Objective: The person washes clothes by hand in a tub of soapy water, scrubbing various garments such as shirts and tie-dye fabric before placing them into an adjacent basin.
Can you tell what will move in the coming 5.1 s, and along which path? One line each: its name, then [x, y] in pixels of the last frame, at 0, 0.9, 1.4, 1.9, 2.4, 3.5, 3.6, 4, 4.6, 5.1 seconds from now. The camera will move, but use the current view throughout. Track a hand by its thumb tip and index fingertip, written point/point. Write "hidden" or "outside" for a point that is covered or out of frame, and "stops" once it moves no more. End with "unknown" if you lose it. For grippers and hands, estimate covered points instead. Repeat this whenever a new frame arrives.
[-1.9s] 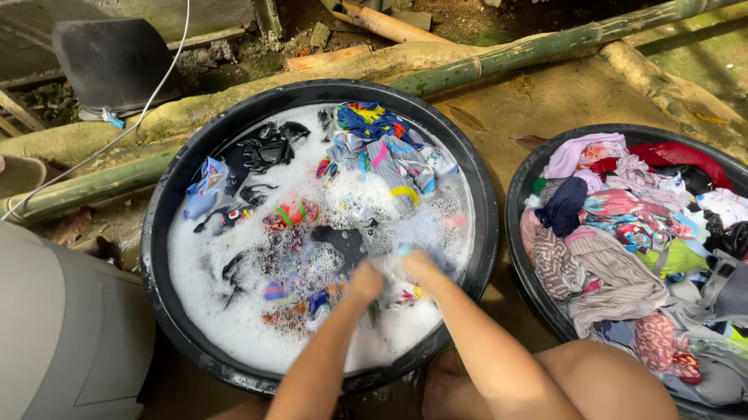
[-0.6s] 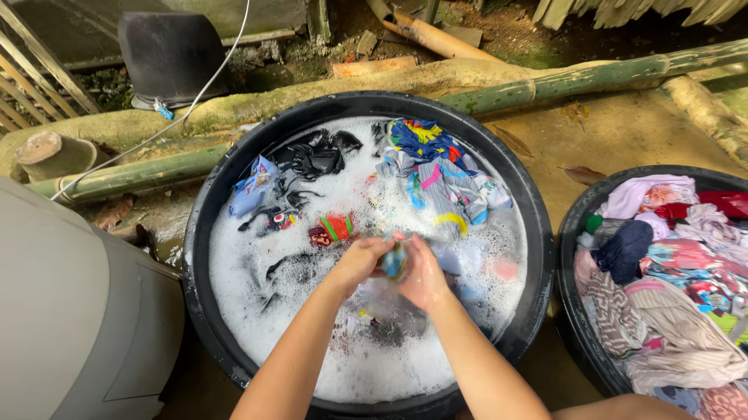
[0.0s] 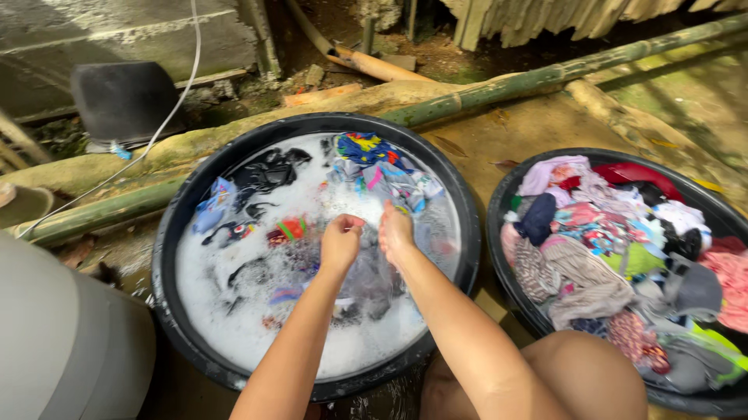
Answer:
small pale lavender garment: hidden hidden [321, 282] [284, 239] [319, 279] [326, 308] [323, 295] [321, 173] [351, 291] [358, 283]
orange underwear with green trim: [292, 230] [292, 230] [292, 230] [292, 230] [292, 230] [267, 250] [265, 251] [195, 170] [286, 253] [288, 260]
left hand: [359, 229]/[360, 226] [351, 259]/[345, 242] [309, 295]/[303, 292] [267, 224]/[278, 230] [289, 275]/[284, 280] [268, 280]/[270, 282] [248, 265]/[252, 268] [141, 114]/[140, 110] [298, 256]/[299, 259] [280, 287]/[285, 283]
right hand: [389, 199]/[386, 221] [385, 221]/[398, 197] [335, 303]/[342, 285] [276, 245]/[278, 229] [340, 260]/[347, 259] [316, 274]/[315, 274] [315, 252]/[312, 253] [292, 92]/[276, 83] [329, 252]/[325, 263] [342, 242]/[333, 250]

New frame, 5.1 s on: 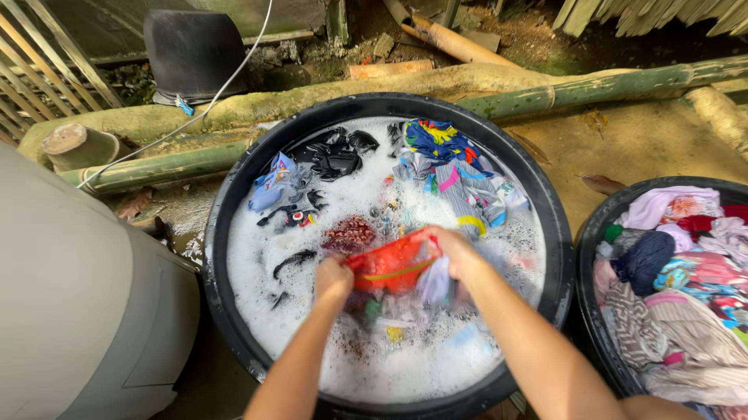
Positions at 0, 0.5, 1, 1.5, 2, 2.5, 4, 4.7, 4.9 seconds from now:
small pale lavender garment: [434, 283] [427, 207] [409, 204] [394, 202] [395, 253] hidden hidden hidden hidden
orange underwear with green trim: [392, 264] [377, 276] [384, 269] [385, 170] [395, 244] [437, 300] outside stops
gray garment with pink, yellow and blue print: [465, 196] [465, 196] [465, 196] [465, 196] [465, 196] [465, 196] [454, 191] [440, 258] [442, 189]
left hand: [351, 268]/[356, 264] [420, 136]/[404, 139] [382, 285]/[365, 243] [345, 161]/[358, 150] [368, 216]/[377, 202] [437, 315]/[445, 301] [467, 217]/[445, 189] [426, 264]/[419, 249] [426, 236]/[424, 229]
right hand: [425, 236]/[413, 241] [372, 159]/[373, 139] [394, 267]/[400, 274] [440, 186]/[424, 181] [414, 209]/[395, 194] [388, 261]/[368, 256] [482, 195]/[503, 174] [441, 238]/[439, 233] [461, 167]/[460, 166]

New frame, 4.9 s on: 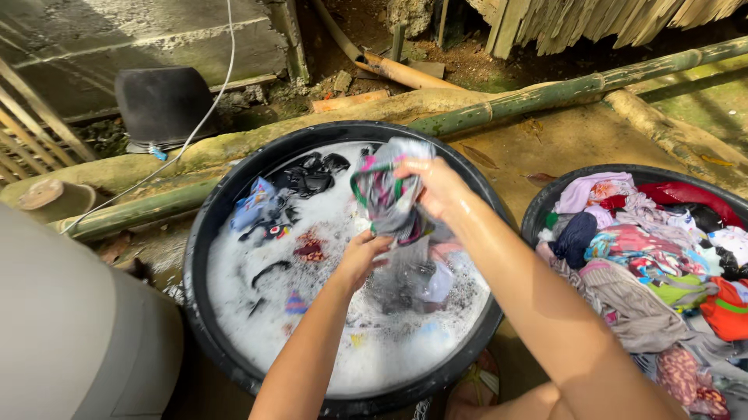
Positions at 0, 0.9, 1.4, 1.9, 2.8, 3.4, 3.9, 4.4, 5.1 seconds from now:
gray garment with pink, yellow and blue print: [393, 196] [335, 254] [348, 277] [338, 243] [333, 270] [324, 251] [370, 272] [354, 276] [352, 186]
left hand: [383, 239]/[381, 233] [349, 265]/[312, 243] [303, 255]/[310, 250] [249, 214]/[251, 216] [310, 242]/[316, 254] [235, 225]/[238, 233] [363, 299]/[340, 264] [357, 306]/[341, 266] [326, 175]/[308, 166]
right hand: [400, 174]/[400, 174] [369, 278]/[387, 250] [369, 267]/[376, 259] [437, 189]/[434, 180] [356, 276]/[360, 255] [399, 208]/[407, 196] [346, 279]/[366, 247] [361, 280]/[366, 269] [397, 190]/[386, 186]

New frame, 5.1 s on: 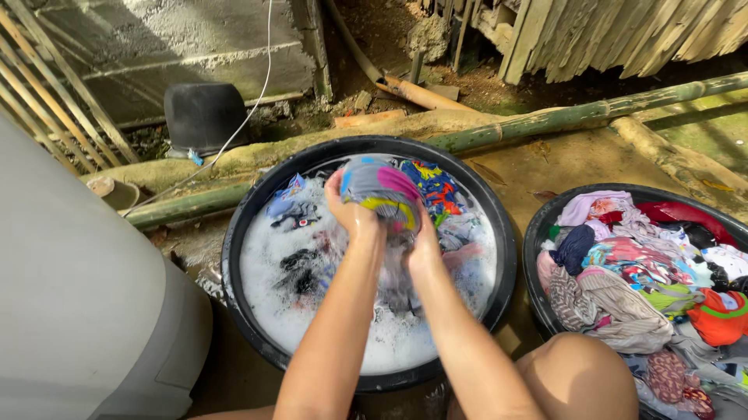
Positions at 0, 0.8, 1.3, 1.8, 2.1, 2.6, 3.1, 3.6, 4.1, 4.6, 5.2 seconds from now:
gray garment with pink, yellow and blue print: [381, 194] [376, 237] [398, 278] [536, 178] [625, 251] [714, 256] stops
dark blue garment with colorful print: [434, 189] [434, 189] [434, 189] [434, 189] [434, 189] [434, 189] [416, 215] [409, 235] [382, 231] [370, 269] [366, 260]
left hand: [359, 183]/[343, 174] [364, 212]/[362, 202] [396, 281]/[399, 268] [504, 178]/[491, 173] [605, 205]/[575, 181] [442, 236]/[428, 206] [404, 255]/[402, 222] [401, 265]/[409, 252] [336, 221]/[333, 232] [351, 314]/[344, 286] [333, 265]/[334, 251]
right hand: [421, 199]/[410, 196] [385, 202]/[370, 208] [365, 245]/[363, 251] [590, 147]/[576, 150] [662, 222]/[694, 235] [462, 221]/[490, 199] [421, 280]/[421, 276] [401, 203]/[413, 206] [474, 168]/[478, 167] [398, 280]/[391, 244] [397, 251]/[391, 241]

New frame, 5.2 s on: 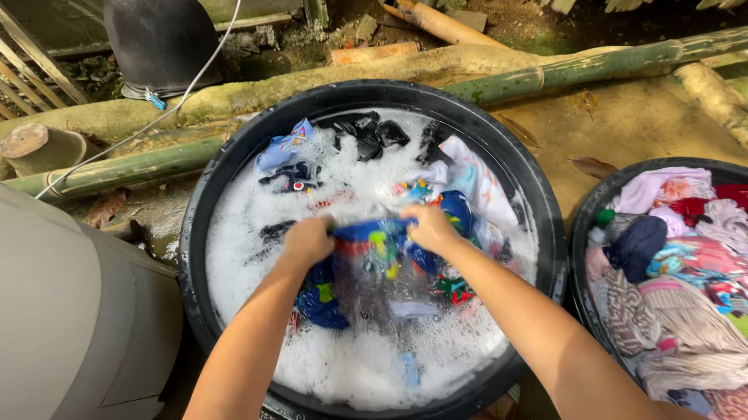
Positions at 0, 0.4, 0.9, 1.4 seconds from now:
dark blue garment with colorful print: [374, 243] [383, 225] [394, 214] [391, 218]
grayish purple cloth: [411, 309] [409, 308] [315, 254] [318, 240]
left hand: [333, 249]/[336, 231] [405, 330]/[411, 291] [267, 218]/[260, 221] [422, 233]/[402, 205]
right hand: [411, 233]/[405, 220] [418, 321]/[418, 309] [453, 227]/[473, 199] [390, 277]/[395, 262]

